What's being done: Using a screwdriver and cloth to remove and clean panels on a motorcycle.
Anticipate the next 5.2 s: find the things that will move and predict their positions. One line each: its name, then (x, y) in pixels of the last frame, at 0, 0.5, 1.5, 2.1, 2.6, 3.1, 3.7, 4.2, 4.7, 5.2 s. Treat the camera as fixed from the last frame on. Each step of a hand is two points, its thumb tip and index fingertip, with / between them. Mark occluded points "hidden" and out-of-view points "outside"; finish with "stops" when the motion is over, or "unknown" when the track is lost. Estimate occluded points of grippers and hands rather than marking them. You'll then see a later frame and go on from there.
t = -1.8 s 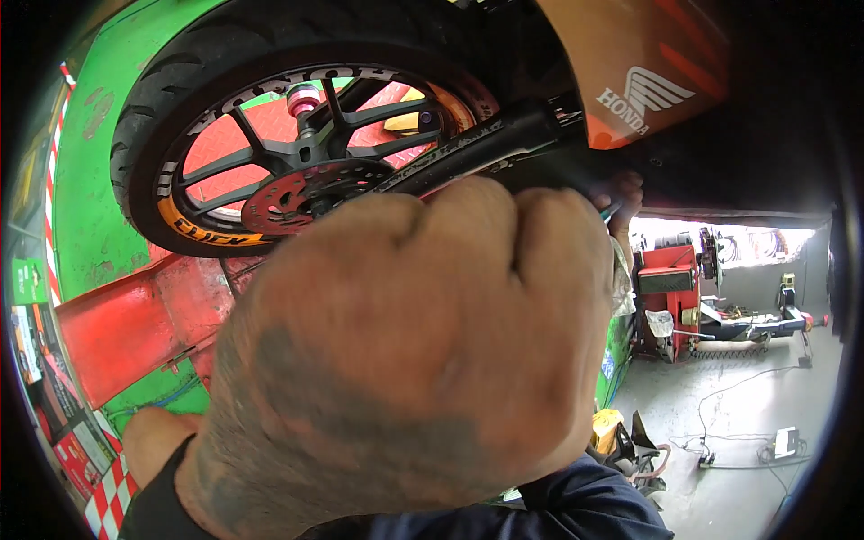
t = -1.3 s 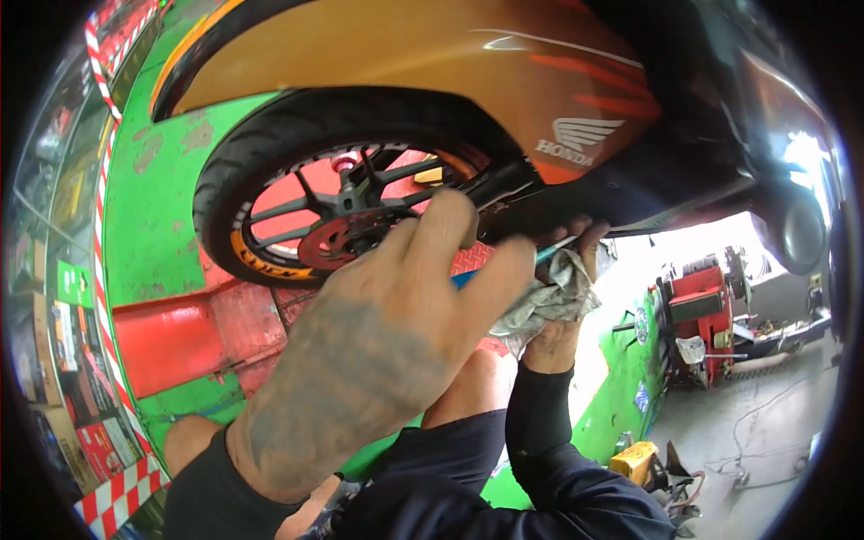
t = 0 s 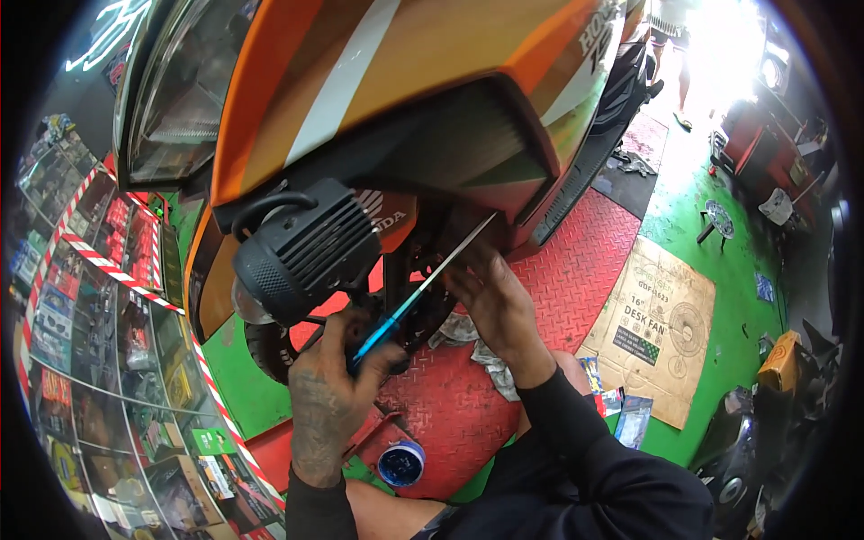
blue-handled screwdriver: (416, 293) (421, 288) (413, 277) (429, 252) (409, 329) (438, 218) (494, 260) (448, 241) (412, 316) (426, 315)
left hand: (389, 347)/(363, 334) (400, 338)/(363, 321) (409, 294)/(392, 275) (420, 266)/(413, 259) (420, 334)/(406, 332) (494, 208)/(469, 197) (531, 257)/(518, 258) (486, 235)/(471, 228) (430, 314)/(423, 305) (441, 313)/(431, 304)
right hand: (486, 267)/(464, 255) (502, 235)/(501, 218) (543, 206)/(493, 178) (543, 205)/(490, 178) (549, 206)/(489, 181) (540, 207)/(482, 185) (542, 207)/(470, 209) (536, 215)/(483, 201) (543, 215)/(512, 203) (557, 227)/(512, 224)

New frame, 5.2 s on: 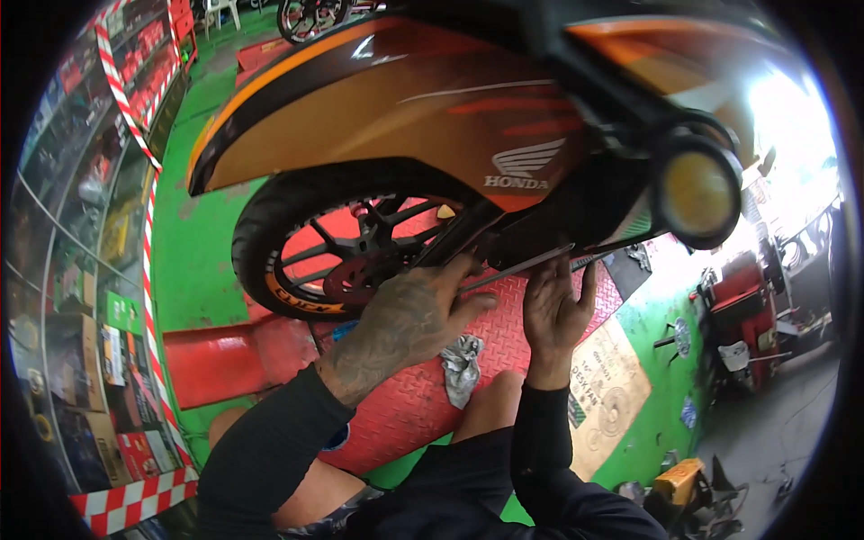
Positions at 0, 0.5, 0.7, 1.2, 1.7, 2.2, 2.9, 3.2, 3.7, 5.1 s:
blue-handled screwdriver: (466, 288) (548, 374) (524, 409) (483, 436) (455, 437) (459, 437) (458, 436) (454, 438) (456, 438) (448, 441)
left hand: (488, 293)/(472, 279) (564, 314)/(561, 309) (594, 245)/(595, 228) (609, 239)/(611, 217) (610, 228)/(609, 202) (600, 239)/(605, 218) (597, 251)/(607, 218) (599, 248)/(598, 229) (597, 240)/(599, 232) (587, 255)/(599, 226)
right hand: (602, 270)/(573, 247) (662, 352)/(629, 340) (627, 371)/(588, 372) (556, 396)/(518, 399) (516, 404)/(482, 409) (515, 404)/(482, 410) (512, 404)/(480, 411) (510, 403)/(478, 410) (508, 403)/(475, 408) (502, 408)/(472, 412)

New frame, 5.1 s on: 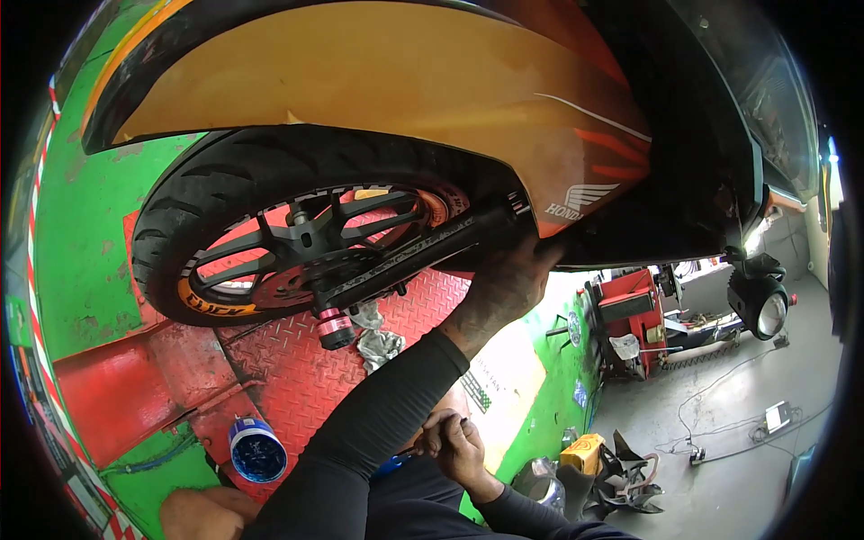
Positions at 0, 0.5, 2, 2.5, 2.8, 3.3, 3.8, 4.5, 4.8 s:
blue-handled screwdriver: (408, 455) (409, 454) (471, 432) (443, 439) (373, 438) (355, 423) (368, 444) hidden hidden
left hand: (545, 268)/(563, 243) (553, 268)/(572, 238) (363, 329)/(362, 321) (346, 354)/(337, 348) (201, 395)/(190, 385) (87, 298)/(74, 276) (245, 470)/(214, 439) unknown
right hand: (458, 415)/(425, 422) (456, 415)/(424, 422) (546, 390)/(521, 393) (502, 408)/(473, 414) (398, 420)/(367, 426) (378, 403)/(361, 411) (386, 429)/(381, 445) (220, 27)/(266, 24) (208, 85)/(249, 106)

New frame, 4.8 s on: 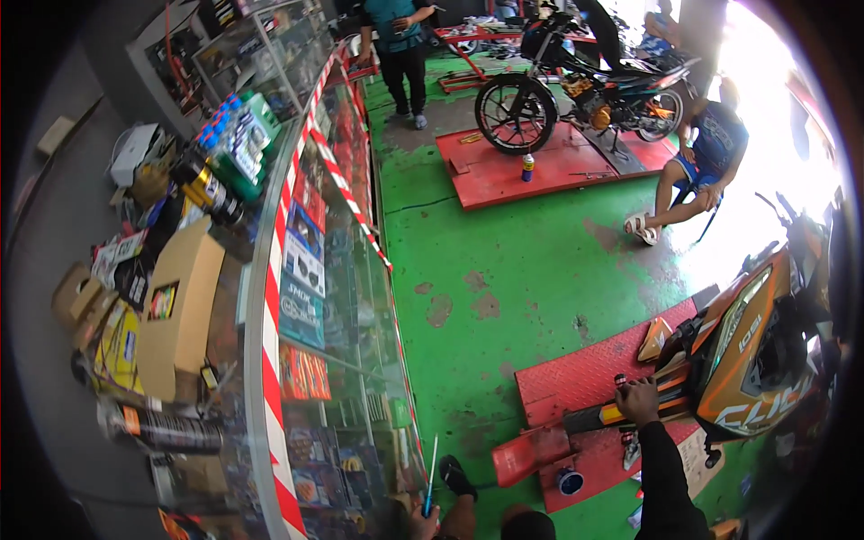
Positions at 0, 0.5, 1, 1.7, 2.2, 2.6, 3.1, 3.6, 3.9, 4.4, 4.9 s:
blue-handled screwdriver: (431, 486) (430, 410) (524, 342) (653, 348) (637, 368) (643, 366) (648, 364) (654, 363) (662, 377) stops
left hand: (436, 508)/(426, 504) (425, 433)/(426, 428) (518, 342)/(514, 345) (649, 346)/(642, 348) (630, 366)/(632, 365) (653, 368)/(646, 370) (666, 357)/(664, 366) (671, 355)/(677, 361) (680, 359)/(682, 365) stops
right hand: (620, 392)/(628, 393) (615, 387)/(622, 392) (608, 413)/(614, 413) (611, 480)/(617, 480) (663, 466)/(672, 479) (666, 434)/(668, 456) (630, 366)/(636, 373) (639, 369)/(644, 372) (652, 396)/(648, 388) (656, 393)/(660, 391) (657, 397)/(651, 389)

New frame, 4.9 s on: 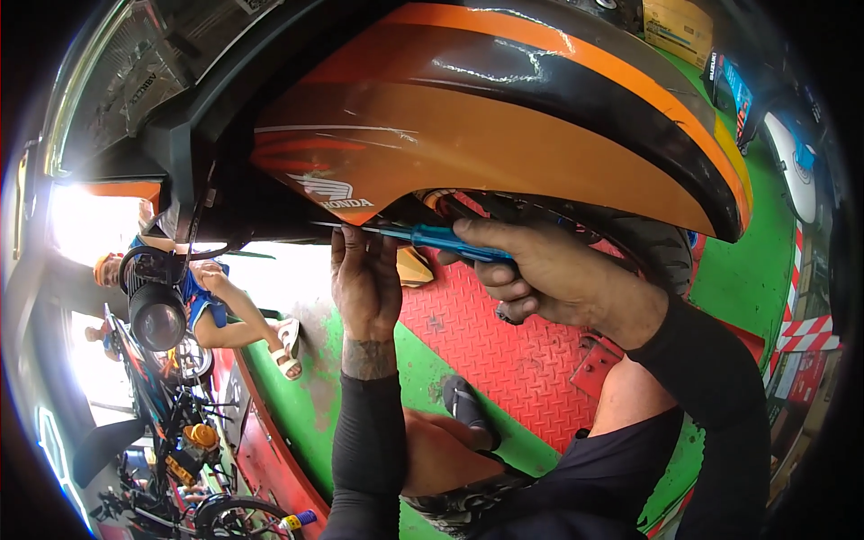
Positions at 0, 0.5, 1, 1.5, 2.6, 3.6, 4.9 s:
blue-handled screwdriver: (409, 235) (403, 235) (399, 241) (385, 244) (401, 236) (405, 233) (400, 251)
left hand: (342, 227)/(349, 208) (336, 228)/(350, 205) (334, 233)/(347, 210) (321, 236)/(339, 209) (328, 232)/(345, 208) (338, 231)/(346, 213) (327, 245)/(336, 219)
right hand: (465, 232)/(458, 265) (459, 265)/(453, 226) (459, 275)/(449, 234) (437, 259)/(453, 249) (446, 269)/(448, 246) (467, 262)/(456, 216) (466, 281)/(468, 253)

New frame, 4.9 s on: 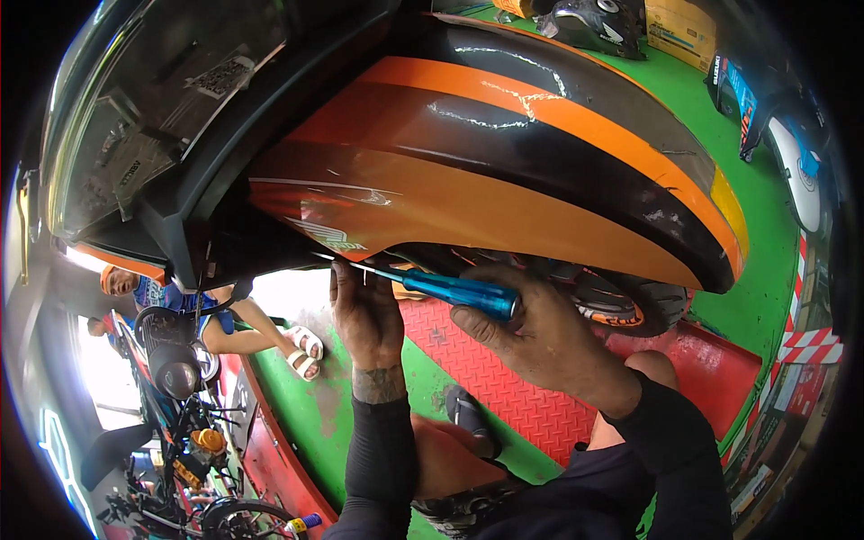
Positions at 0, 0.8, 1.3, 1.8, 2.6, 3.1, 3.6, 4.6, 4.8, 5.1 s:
blue-handled screwdriver: (405, 278) (400, 302) (355, 352) (336, 315) (347, 297) (352, 302) (338, 296) (339, 299) (346, 303) (354, 291)
left hand: (335, 268)/(342, 242) (338, 276)/(352, 262) (342, 329)/(353, 328) (305, 301)/(321, 292) (292, 279)/(298, 261) (297, 270)/(306, 264) (300, 267)/(309, 261) (301, 269)/(310, 253) (299, 272)/(307, 259) (301, 259)/(299, 242)
right hand: (467, 313)/(469, 283) (438, 348)/(428, 315) (308, 285)/(317, 226) (294, 275)/(289, 213) (318, 249)/(304, 215) (329, 241)/(315, 207) (313, 238)/(304, 230) (313, 245)/(300, 220) (319, 246)/(306, 225) (327, 225)/(313, 205)

